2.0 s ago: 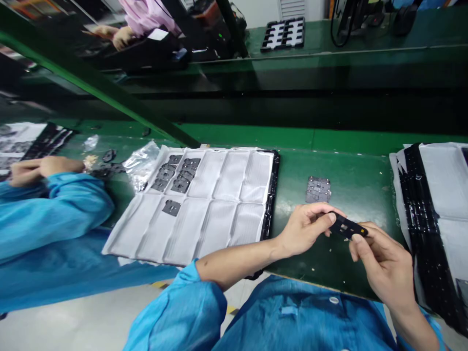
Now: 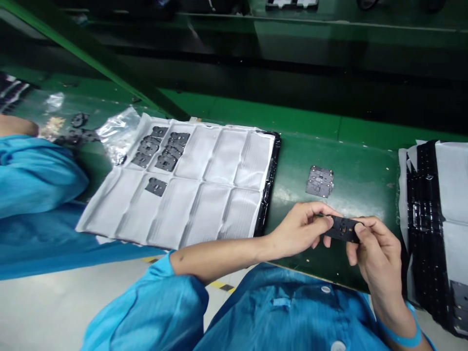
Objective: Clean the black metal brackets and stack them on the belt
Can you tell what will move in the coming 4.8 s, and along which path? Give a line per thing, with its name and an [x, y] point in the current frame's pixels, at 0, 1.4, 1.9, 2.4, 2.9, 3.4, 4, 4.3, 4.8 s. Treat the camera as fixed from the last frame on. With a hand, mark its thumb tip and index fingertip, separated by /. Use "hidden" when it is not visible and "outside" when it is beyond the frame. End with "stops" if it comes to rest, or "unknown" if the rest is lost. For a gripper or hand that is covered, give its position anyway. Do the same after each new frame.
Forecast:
black metal bracket: [342, 229] [337, 229] [337, 234] [337, 233] [336, 237] [341, 238] [361, 236] [438, 241] outside
left hand: [337, 221]/[343, 225] [333, 220]/[340, 229] [332, 226]/[339, 234] [333, 225]/[340, 233] [325, 230]/[335, 237] [327, 229]/[335, 239] [348, 233]/[332, 224] [416, 219]/[401, 216] outside
right hand: [356, 222]/[349, 230] [354, 229]/[349, 231] [351, 235]/[347, 235] [353, 232]/[349, 233] [349, 239]/[343, 236] [351, 235]/[342, 237] [367, 233]/[353, 237] [361, 254]/[353, 240] [336, 268]/[333, 262]

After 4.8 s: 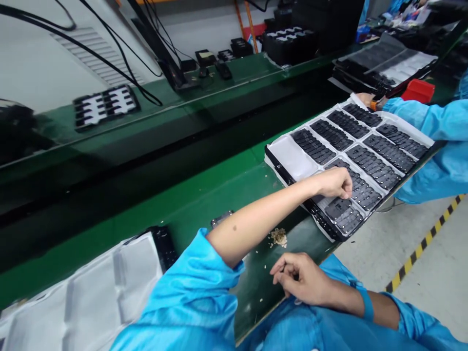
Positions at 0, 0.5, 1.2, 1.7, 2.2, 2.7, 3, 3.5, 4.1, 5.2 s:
black metal bracket: [338, 206] [339, 212] hidden hidden [329, 211] hidden hidden hidden hidden hidden
small stack of black metal brackets: [222, 219] [222, 219] [228, 226] [232, 234] [264, 235] [279, 268] [284, 266] [293, 261] [313, 238] [312, 232]
black metal bracket: hidden hidden hidden hidden [253, 236] [320, 197] [334, 203] stops
black metal bracket: hidden hidden hidden hidden hidden hidden hidden hidden [304, 199] [302, 245]
left hand: [345, 198]/[348, 199] [343, 207]/[341, 198] [231, 233]/[223, 215] [230, 242]/[228, 235] [256, 234]/[249, 237] [324, 189]/[330, 184] [342, 196]/[343, 192] [329, 190]/[326, 191] [309, 198]/[303, 203] [307, 235]/[295, 237]
right hand: [275, 282]/[272, 279] [273, 284]/[271, 281] [257, 271]/[257, 276] [245, 242]/[243, 229] [259, 233]/[257, 235] [274, 269]/[270, 277] [279, 268]/[277, 279] [289, 261]/[282, 270] [304, 238]/[296, 245] [305, 235]/[295, 230]

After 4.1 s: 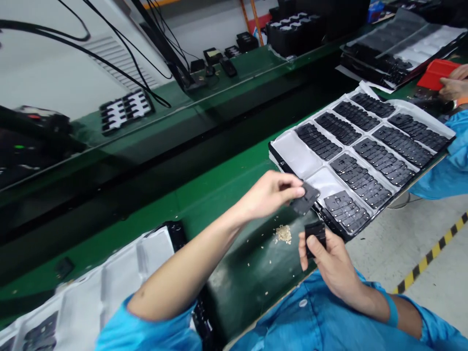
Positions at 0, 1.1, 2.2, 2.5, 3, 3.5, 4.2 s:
small stack of black metal brackets: [315, 237] [314, 231] [295, 254] [298, 252] [295, 251] [305, 222] [327, 189]
black metal bracket: [305, 198] [302, 244] [335, 198] [334, 196] [334, 196] [334, 196] hidden
left hand: [311, 196]/[305, 201] [308, 234]/[296, 235] [339, 189]/[341, 184] [331, 185]/[332, 183] [330, 197]/[326, 192] [311, 221]/[302, 220] [335, 185]/[335, 181]
right hand: [306, 236]/[298, 243] [306, 233]/[297, 228] [290, 247]/[285, 261] [294, 244]/[286, 254] [292, 245]/[284, 256] [302, 224]/[292, 218] [282, 262]/[280, 242]

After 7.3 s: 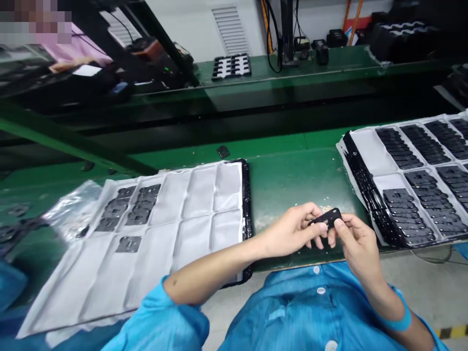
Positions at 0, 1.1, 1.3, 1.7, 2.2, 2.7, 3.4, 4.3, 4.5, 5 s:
black metal bracket: [327, 218] [319, 214] [319, 213] [314, 210] [313, 212] [313, 214] [311, 213] [312, 211] [313, 205] [302, 207]
left hand: [333, 224]/[323, 226] [316, 219]/[306, 226] [314, 217]/[306, 225] [307, 210]/[307, 223] [301, 207]/[308, 219] [302, 208]/[308, 220] [302, 210]/[306, 218] [301, 220]/[306, 220] [297, 217]/[300, 222] [302, 204]/[298, 215]
right hand: [335, 220]/[331, 225] [325, 212]/[318, 215] [324, 216]/[317, 213] [322, 208]/[320, 213] [321, 212]/[316, 214] [320, 215]/[316, 215] [319, 215]/[316, 215] [321, 209]/[318, 212] [322, 205]/[320, 208] [315, 209]/[309, 203]

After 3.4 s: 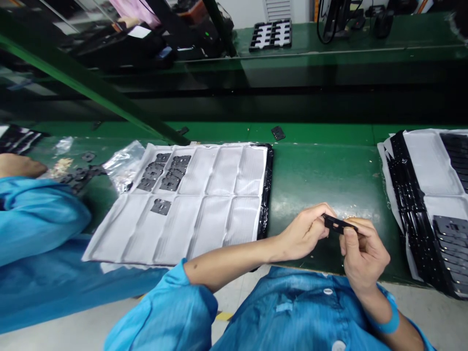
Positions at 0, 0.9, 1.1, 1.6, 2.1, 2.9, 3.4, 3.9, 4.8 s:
black metal bracket: [339, 224] [338, 221] [341, 214] [329, 213] [341, 222] [340, 226] [337, 227] [337, 227] [333, 227]
left hand: [328, 219]/[332, 229] [323, 228]/[330, 231] [319, 222]/[321, 228] [330, 211]/[322, 221] [338, 221]/[332, 233] [335, 225]/[327, 237] [328, 222]/[326, 233] [328, 220]/[327, 233] [325, 218]/[320, 235]
right hand: [347, 229]/[343, 228] [350, 223]/[346, 224] [353, 219]/[347, 220] [342, 220]/[336, 210] [352, 222]/[345, 219] [352, 223]/[342, 224] [350, 225]/[344, 227] [348, 225]/[343, 225] [344, 226]/[338, 224]

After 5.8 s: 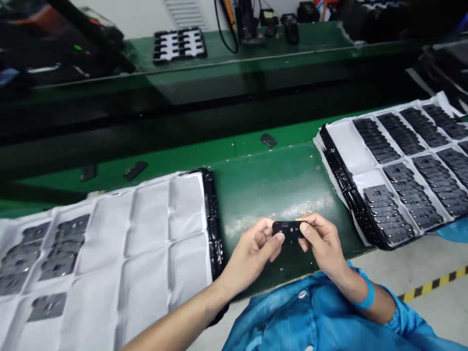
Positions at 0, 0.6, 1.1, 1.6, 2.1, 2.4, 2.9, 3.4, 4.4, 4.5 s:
black metal bracket: [289, 231] [380, 178] [374, 186] stops
black metal bracket: [268, 140] [268, 140] [268, 140] [276, 142] [283, 144] [304, 186] [297, 217] [286, 220] [301, 218] [302, 218]
left hand: [286, 232]/[278, 241] [383, 173]/[386, 169] [376, 184]/[380, 182] [306, 131]/[303, 127] [292, 141]/[287, 135] [310, 180]/[309, 183] [294, 228]/[291, 207] [288, 221]/[281, 226] [289, 223]/[283, 234] [289, 224]/[283, 235]
right hand: [301, 224]/[296, 228] [303, 249]/[296, 251] [302, 250]/[294, 252] [299, 245]/[295, 251] [295, 239]/[292, 242] [321, 209]/[304, 210] [309, 217]/[303, 215] [291, 221]/[292, 228] [302, 214]/[297, 216] [303, 214]/[297, 218]

